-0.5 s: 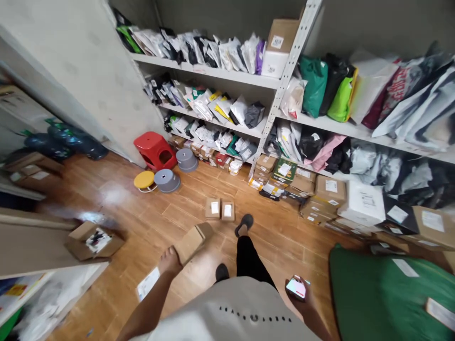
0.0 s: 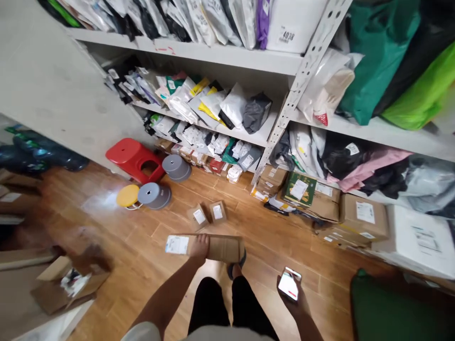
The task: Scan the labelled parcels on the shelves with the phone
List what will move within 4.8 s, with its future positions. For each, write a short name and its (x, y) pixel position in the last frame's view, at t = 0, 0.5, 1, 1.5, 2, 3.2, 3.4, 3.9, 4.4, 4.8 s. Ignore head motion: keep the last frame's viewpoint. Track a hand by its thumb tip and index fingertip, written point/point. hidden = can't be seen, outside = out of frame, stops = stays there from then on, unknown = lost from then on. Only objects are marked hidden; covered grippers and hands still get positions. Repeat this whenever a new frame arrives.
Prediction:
smartphone: hidden (254, 210) (241, 210) (236, 213) (234, 218) (230, 200) stops
long narrow cardboard box: (206, 247) (222, 219) (230, 206) stops
small flat cardboard box: (218, 212) (218, 212) (218, 214) (218, 213) (222, 207) stops

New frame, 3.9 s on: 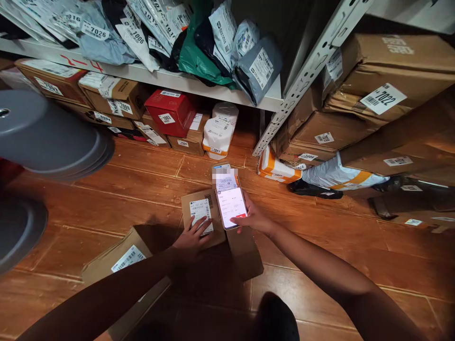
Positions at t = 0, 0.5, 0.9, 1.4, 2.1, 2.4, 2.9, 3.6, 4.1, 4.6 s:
smartphone: (231, 198) (232, 199) (232, 202) (243, 211) (266, 229) (265, 229) (263, 229) (259, 230) (250, 243) (224, 257)
long narrow cardboard box: (238, 229) (238, 229) (238, 229) (238, 229) (235, 216) (235, 216) (235, 216) (240, 214) stops
right hand: (229, 221)/(232, 192) (230, 222)/(233, 192) (234, 226)/(234, 194) (250, 237)/(245, 203) (272, 255)/(267, 219) (271, 254)/(266, 219) (268, 254)/(264, 220) (265, 256)/(260, 220) (261, 267)/(252, 228) (229, 280)/(227, 238)

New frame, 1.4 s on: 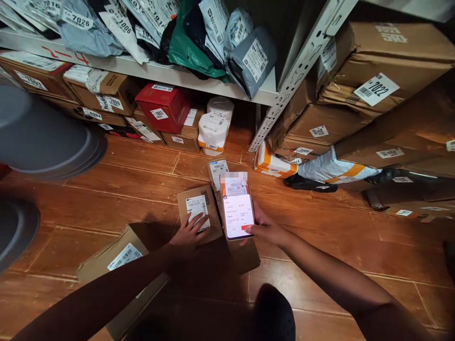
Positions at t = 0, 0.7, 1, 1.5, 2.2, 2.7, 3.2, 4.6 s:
smartphone: (237, 206) (261, 222) (261, 222) (258, 223) (255, 224) (246, 237) (220, 252) (210, 234)
long narrow cardboard box: (234, 218) (230, 211) (230, 211) (230, 211) (235, 209) stops
small flat cardboard box: (199, 214) (199, 214) (199, 214) (199, 214) (199, 214) (202, 210) (200, 205) (200, 205)
cardboard box with black logo: (124, 273) (124, 273) (124, 273) (124, 273) (124, 273) (124, 273) (121, 279) (148, 240)
left hand: (203, 252)/(212, 228) (251, 270)/(251, 234) (249, 273)/(252, 237) (250, 273)/(254, 239) unknown
right hand: (244, 231)/(240, 198) (267, 247)/(262, 213) (266, 247)/(262, 213) (263, 247)/(260, 214) (260, 249)/(256, 215) (256, 260)/(247, 223) (224, 274)/(223, 232) (213, 262)/(213, 223)

